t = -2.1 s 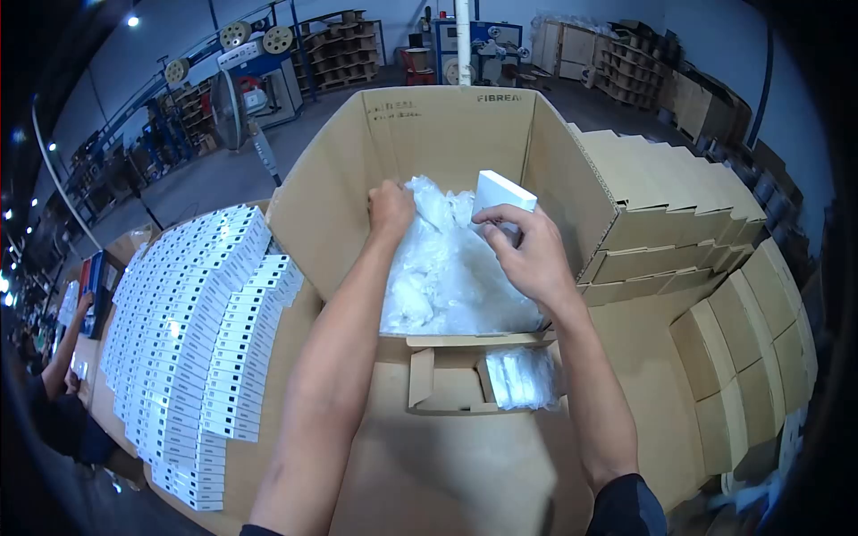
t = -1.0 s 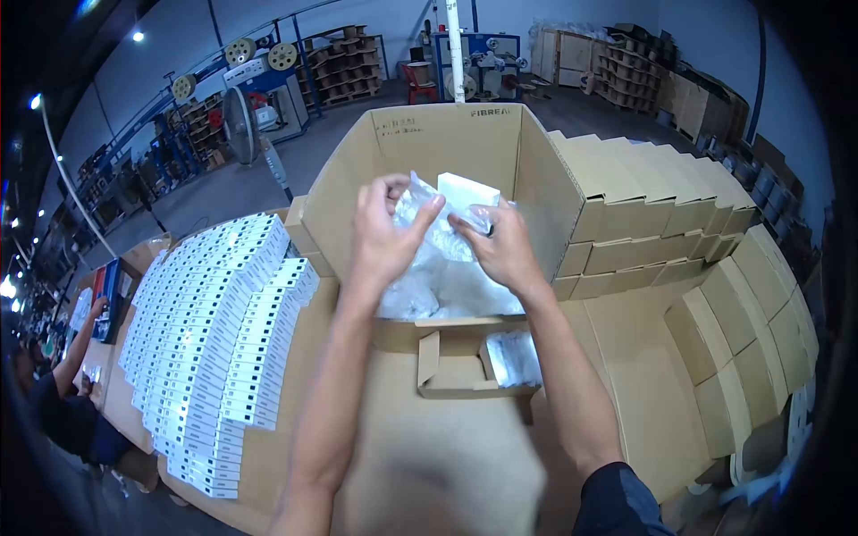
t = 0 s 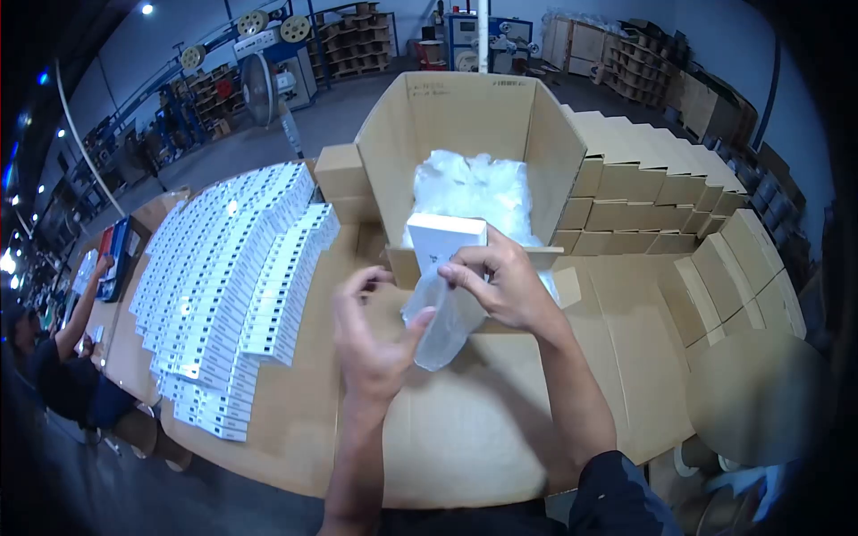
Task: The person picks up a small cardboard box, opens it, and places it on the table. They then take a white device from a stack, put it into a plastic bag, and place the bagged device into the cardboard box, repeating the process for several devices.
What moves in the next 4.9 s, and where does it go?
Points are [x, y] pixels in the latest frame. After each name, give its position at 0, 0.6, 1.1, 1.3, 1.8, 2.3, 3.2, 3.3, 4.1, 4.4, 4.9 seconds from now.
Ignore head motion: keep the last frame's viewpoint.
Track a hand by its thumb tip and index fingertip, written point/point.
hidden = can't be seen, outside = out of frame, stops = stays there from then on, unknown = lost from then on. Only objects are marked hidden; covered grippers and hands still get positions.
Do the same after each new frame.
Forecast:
white square device with logo: [446, 245] [478, 343] [477, 364] [478, 364] [469, 397] [479, 387] [448, 362] [450, 364] [429, 380] [435, 383] [438, 394]
clear plastic bag: [441, 319] [444, 376] [434, 386] [439, 388] [440, 416] [433, 383] [439, 401] [442, 401] [430, 405] [434, 399] [435, 393]
left hand: [406, 290]/[378, 277] [417, 365]/[399, 361] [390, 369]/[363, 355] [434, 381]/[416, 366] [424, 367]/[416, 377] [451, 407]/[435, 378] [442, 419]/[424, 384] [444, 418]/[428, 385] [404, 396]/[418, 383] [401, 393]/[419, 383] [390, 387]/[411, 366]
right hand: [443, 273]/[446, 270] [463, 370]/[459, 367] [454, 394]/[464, 396] [458, 393]/[466, 397] [466, 420]/[468, 418] [471, 410]/[472, 400] [467, 357]/[490, 340] [471, 356]/[491, 339] [465, 364]/[465, 352] [468, 380]/[465, 380] [460, 393]/[462, 371]

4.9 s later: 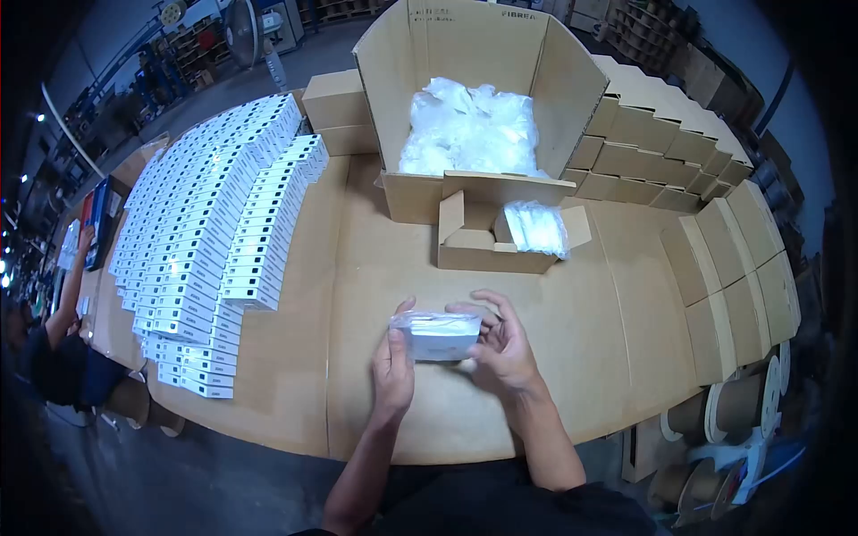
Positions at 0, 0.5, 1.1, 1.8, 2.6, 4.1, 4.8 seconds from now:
white square device with logo: [441, 336] [443, 337] [439, 341] [464, 295] [507, 216] hidden hidden
clear plastic bag: [437, 335] [440, 336] [436, 341] [458, 294] [507, 209] hidden hidden
white square device with logo: hidden hidden hidden hidden [245, 298] [232, 301] [253, 319]
left hand: [387, 328]/[409, 305] [413, 329]/[429, 327] [393, 323]/[405, 319] [438, 330]/[424, 280] [445, 289]/[445, 239] [252, 327]/[233, 296] [261, 346]/[254, 330]
right hand: [468, 335]/[469, 310] [478, 324]/[470, 319] [458, 349]/[456, 326] [497, 307]/[500, 303] [514, 234]/[518, 222] [276, 295]/[248, 266] [292, 318]/[278, 291]

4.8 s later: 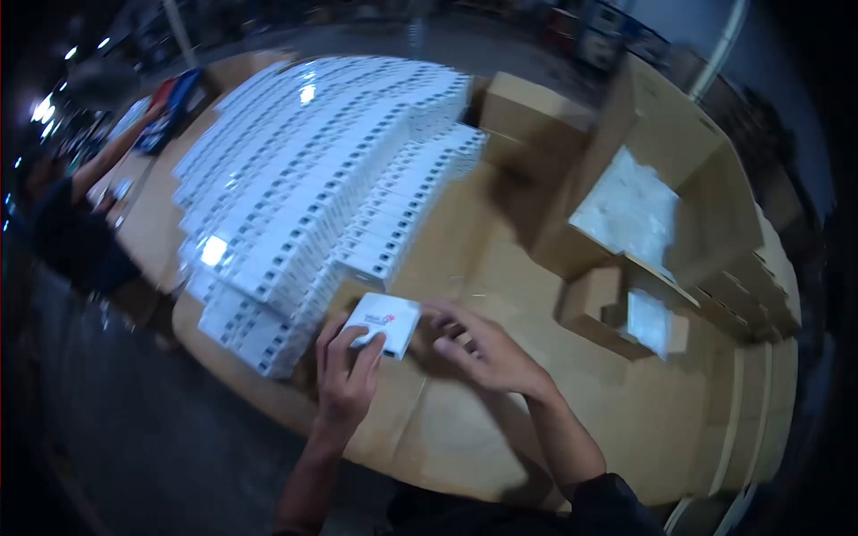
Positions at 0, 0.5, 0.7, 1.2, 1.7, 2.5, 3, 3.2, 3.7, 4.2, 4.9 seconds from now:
white square device with logo: [382, 324] [667, 274] [706, 223] [707, 200] [693, 202] [693, 257] [657, 348] [607, 394] [628, 371] [625, 375] [624, 386]
clear plastic bag: hidden hidden [642, 179] [671, 148] [681, 178] [664, 248] [598, 368] [583, 376] [574, 387] [589, 401] [591, 408]
left hand: [374, 353]/[380, 338] [645, 251]/[641, 242] [638, 168]/[635, 149] [652, 143]/[644, 140] [638, 136]/[633, 138] [639, 263]/[623, 265] [586, 351]/[581, 353] [560, 355]/[565, 360] [567, 377]/[551, 349] [583, 383]/[592, 379] [601, 393]/[608, 387]
right hand: [442, 345]/[429, 306] [668, 292]/[656, 289] [702, 234]/[694, 223] [694, 191]/[691, 191] [683, 190]/[673, 199] [674, 278]/[670, 277] [627, 379]/[624, 375] [585, 415]/[582, 408] [604, 394]/[607, 386] [607, 394]/[602, 392] [604, 400]/[605, 401]

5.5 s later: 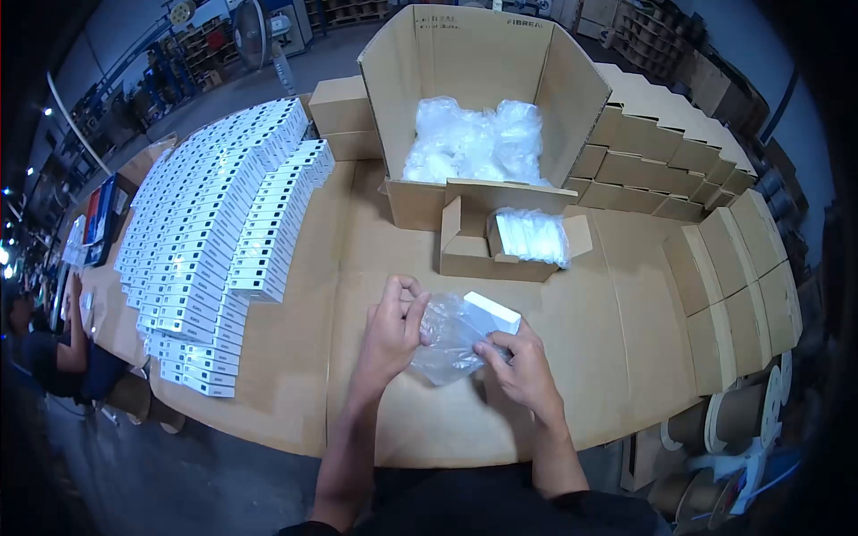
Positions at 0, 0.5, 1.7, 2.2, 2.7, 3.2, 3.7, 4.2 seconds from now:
white square device with logo: [489, 322] [489, 325] [488, 278] [468, 286] [424, 304] [425, 294] [421, 303] [430, 325]
clear plastic bag: [446, 339] [452, 335] [446, 347] [445, 346] [446, 349] [434, 344] [426, 342] [429, 325]
left hand: [428, 298]/[417, 292] [444, 297]/[433, 313] [455, 365]/[440, 328] [454, 364]/[440, 326] [450, 369]/[435, 328] [434, 350]/[426, 319] [389, 326]/[403, 305] [385, 325]/[392, 297]
right hand: [478, 348]/[483, 344] [481, 350]/[482, 350] [502, 297]/[528, 246] [490, 302]/[483, 262] [454, 307]/[434, 312] [460, 279]/[428, 284] [460, 315]/[456, 303] [468, 308]/[466, 311]

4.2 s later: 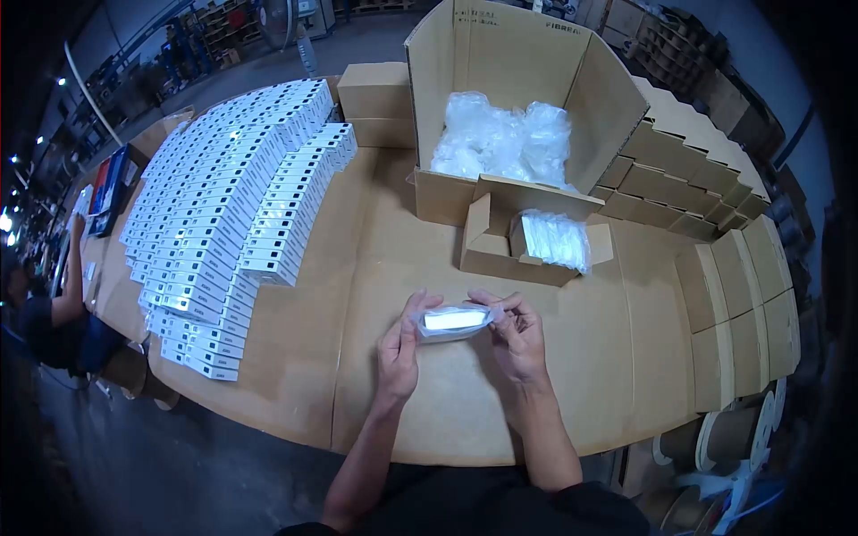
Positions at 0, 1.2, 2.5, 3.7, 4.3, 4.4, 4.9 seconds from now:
white square device with logo: [453, 322] [450, 335] [525, 225] hidden hidden hidden hidden
clear plastic bag: [452, 322] [450, 333] [524, 221] hidden hidden hidden hidden
white square device with logo: hidden [263, 279] [263, 279] [263, 279] [263, 278] [266, 282] [306, 282]
left hand: [407, 318]/[415, 290] [409, 306]/[424, 304] [463, 287]/[475, 241] [371, 323]/[358, 279] [262, 300]/[248, 267] [261, 302]/[253, 275] [300, 316]/[297, 292]
right hand: [494, 307]/[491, 310] [470, 344]/[467, 323] [529, 253]/[535, 247] [435, 274]/[431, 236] [302, 275]/[276, 236] [304, 276]/[276, 239] [328, 284]/[319, 258]

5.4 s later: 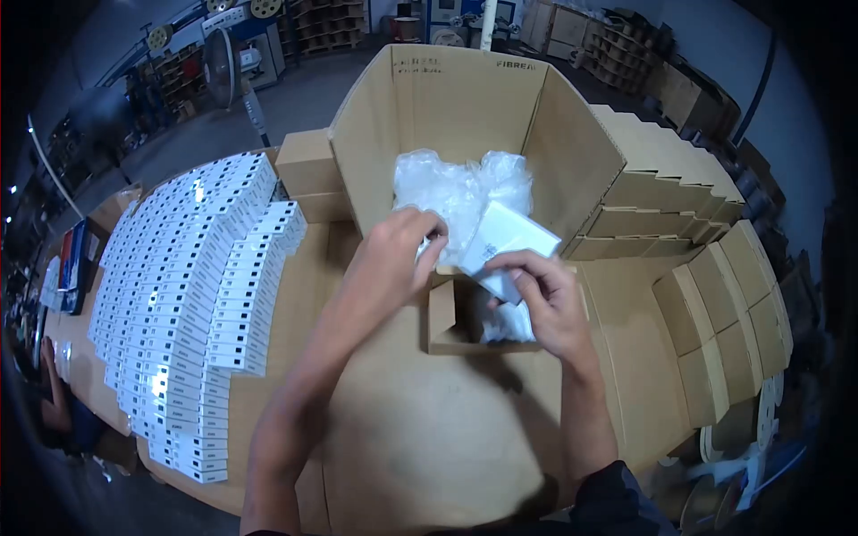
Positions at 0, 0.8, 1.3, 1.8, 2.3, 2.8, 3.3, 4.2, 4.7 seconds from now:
white square device with logo: [508, 251] [481, 145] [525, 152] [476, 321] [466, 400] [473, 404] [474, 401] [499, 399] [523, 383]
clear plastic bag: [426, 185] [457, 161] [451, 141] [420, 385] [425, 438] [434, 455] [437, 455] [435, 424] [434, 446]
left hand: [441, 247]/[436, 237] [456, 148]/[454, 143] [416, 109]/[406, 117] [370, 376]/[359, 355] [374, 426]/[395, 426] [413, 428]/[405, 422] [413, 434]/[413, 428] [400, 438]/[362, 403] [443, 458]/[410, 424]
right hand: [511, 271]/[491, 272] [470, 174]/[477, 161] [501, 164]/[505, 164] [465, 371]/[472, 360] [456, 436]/[450, 434] [456, 441]/[459, 439] [460, 435]/[463, 434] [477, 434]/[481, 429] [534, 408]/[548, 373]

